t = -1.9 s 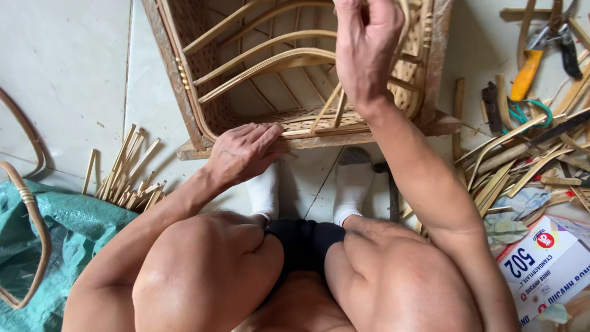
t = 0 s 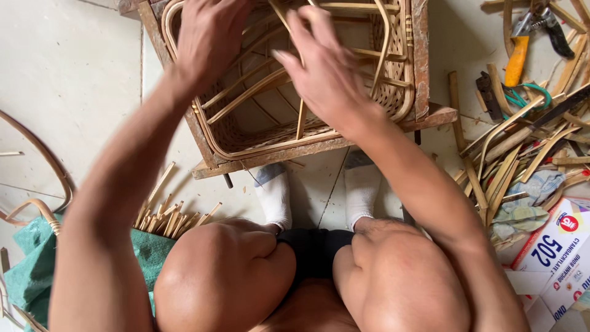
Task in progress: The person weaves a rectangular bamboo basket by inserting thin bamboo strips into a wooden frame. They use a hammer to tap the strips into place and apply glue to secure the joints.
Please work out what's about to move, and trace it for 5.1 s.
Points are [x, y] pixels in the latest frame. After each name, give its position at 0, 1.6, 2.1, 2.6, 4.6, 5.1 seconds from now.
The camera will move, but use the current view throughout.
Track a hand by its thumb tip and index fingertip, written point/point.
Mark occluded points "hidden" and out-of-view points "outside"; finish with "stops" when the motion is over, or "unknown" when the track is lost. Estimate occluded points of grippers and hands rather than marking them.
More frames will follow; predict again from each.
curved bamboo strip: [297, 51] [316, 49] stops
left hand: [238, 15]/[242, 5] [237, 163]/[231, 134] [232, 158]/[227, 138] [247, 155]/[245, 134] unknown
right hand: [281, 48]/[293, 7] [519, 79]/[520, 74] unknown

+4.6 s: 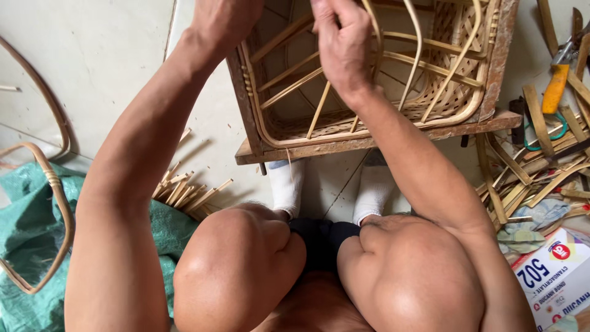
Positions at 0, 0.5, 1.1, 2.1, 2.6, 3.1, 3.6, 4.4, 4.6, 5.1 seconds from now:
woven bamboo basket in wooden frame: [364, 55] [364, 55] [364, 55] [364, 55] [364, 55] [336, 71] [320, 53] [311, 23] [308, 5] [297, 2]
hammer with dark handle: [414, 191] [414, 191] [414, 191] [434, 192] [432, 165] [410, 169] [480, 88] [477, 117] [459, 106] [473, 1]
curved bamboo strip: [378, 41] [378, 41] [378, 41] [378, 41] [378, 41] [378, 41] [326, 39] [320, 20] [309, 1] [294, 15]
curved bamboo strip: [324, 65] [328, 60] [312, 84] [312, 84] [312, 84] [312, 84] [275, 40] outside outside outside
right hand: outside/[310, 15] [304, 2]/[296, 6] [440, 164]/[441, 155] [426, 195]/[428, 179] [420, 165]/[426, 142] [407, 169]/[410, 145] [457, 91]/[468, 85] [469, 90]/[464, 91] [446, 76]/[442, 78] outside

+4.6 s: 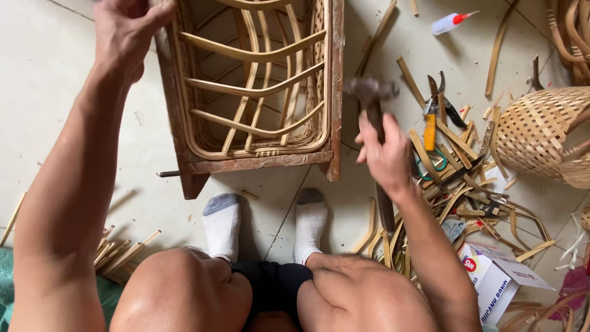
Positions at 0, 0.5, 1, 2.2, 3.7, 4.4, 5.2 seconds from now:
woven bamboo basket in wooden frame: [254, 60] [246, 59] [253, 74] [257, 81] [252, 67] [249, 52] [243, 58]
hammer with dark handle: [378, 143] [377, 68] [364, 128] [201, 163] hidden [203, 66] [337, 28]
curved bamboo strip: [255, 57] [251, 71] stops
curved bamboo strip: [254, 5] [242, 20] stops
left hand: [170, 13]/[167, 2] [172, 83]/[160, 58] [176, 87]/[163, 62] [156, 156]/[165, 137] [188, 142]/[141, 105] [192, 148]/[145, 111] [217, 180]/[205, 154]
right hand: [366, 120]/[363, 122] outside/[340, 0] [350, 113]/[349, 99] [193, 164]/[172, 135] unknown

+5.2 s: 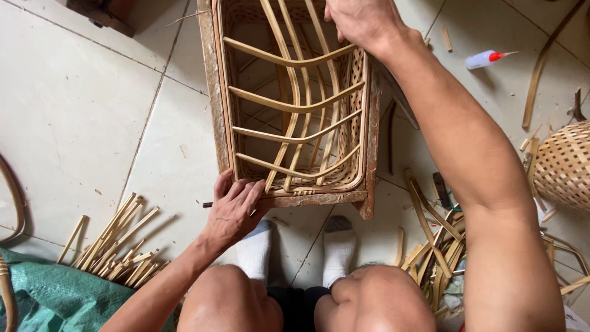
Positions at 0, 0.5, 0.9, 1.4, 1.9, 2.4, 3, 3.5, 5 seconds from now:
woven bamboo basket in wooden frame: [293, 92] [298, 89] [299, 99] [309, 108] [309, 113] [308, 125] [310, 135] stops
hammer with dark handle: [387, 69] [405, 99] [418, 120] [435, 147] [451, 149] [411, 199] [385, 221] [306, 210] [393, 201]
left hand: [268, 203]/[262, 179] [269, 203]/[263, 181] [274, 203]/[269, 186] [280, 203]/[276, 189] [279, 198]/[278, 189] [273, 191]/[299, 178] [245, 186]/[231, 160] [242, 178]/[234, 155] [283, 204]/[277, 188]
right hand: outside/[330, 19] outside/[292, 14] unknown

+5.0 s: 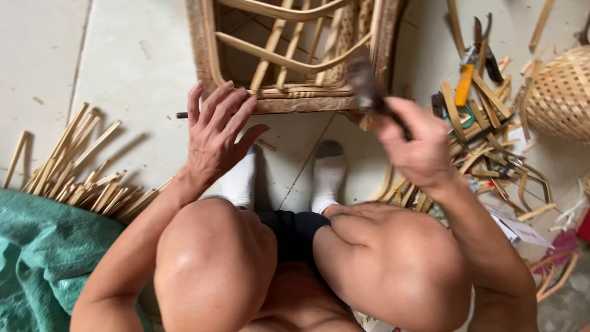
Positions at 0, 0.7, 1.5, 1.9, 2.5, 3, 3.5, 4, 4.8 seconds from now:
woven bamboo basket in wooden frame: [295, 28] [247, 62] [227, 59] [230, 54] [236, 54] [238, 53] [233, 33] [237, 23] outside
hammer with dark handle: [392, 115] [445, 141] [360, 63] [368, 35] [376, 34] [376, 67] [382, 85] [401, 126] outside
left hand: [259, 124]/[252, 100] [218, 140]/[212, 94] [264, 112]/[242, 81] [284, 133]/[261, 102] [278, 132]/[263, 101] [278, 135]/[260, 98] [275, 134]/[259, 98] [273, 134]/[264, 101] [190, 78]/[175, 51]
right hand: [383, 117]/[381, 101] [421, 138]/[438, 117] [325, 74]/[322, 51] [313, 43]/[323, 24] [316, 57]/[327, 38] [313, 94]/[311, 77] [318, 91]/[322, 72] [370, 101]/[374, 91] outside

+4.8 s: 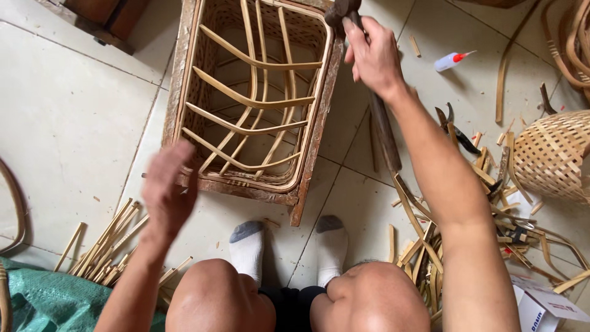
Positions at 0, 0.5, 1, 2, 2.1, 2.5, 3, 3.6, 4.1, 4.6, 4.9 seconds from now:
woven bamboo basket in wooden frame: [254, 97] [255, 88] [267, 104] [265, 99] [265, 104] [260, 109] [245, 112] [250, 105] [256, 99] stops
hammer with dark handle: [371, 83] [319, 52] [381, 201] [364, 207] stops
small glue bottle with red cap: [450, 61] [450, 61] [450, 61] [450, 61] [450, 61] [450, 61] [453, 58] [296, 23] [241, 4] [242, 2] [249, 3]
curved bamboo strip: [255, 103] [255, 103] [255, 103] [255, 103] [255, 103] [272, 116] [262, 121] [253, 121] [263, 115] stops
curved bamboo strip: [258, 65] [258, 65] [258, 65] [258, 65] [258, 65] [272, 75] [265, 80] [251, 80] [258, 74] stops
left hand: [202, 164]/[191, 146] [184, 152]/[165, 131] [203, 171]/[196, 157] [161, 162]/[189, 164] [178, 158]/[190, 160] [191, 117]/[194, 121] [175, 117]/[184, 134] [190, 62]/[164, 33] [198, 58]/[167, 32] stops
right hand: [346, 24]/[347, 41] outside [372, 191]/[379, 179] [427, 138]/[431, 126] [443, 124]/[451, 112] [442, 81]/[478, 68] [442, 44]/[453, 42] [294, 48]/[304, 20] [258, 20]/outside [252, 15]/[262, 1] [255, 11]/outside

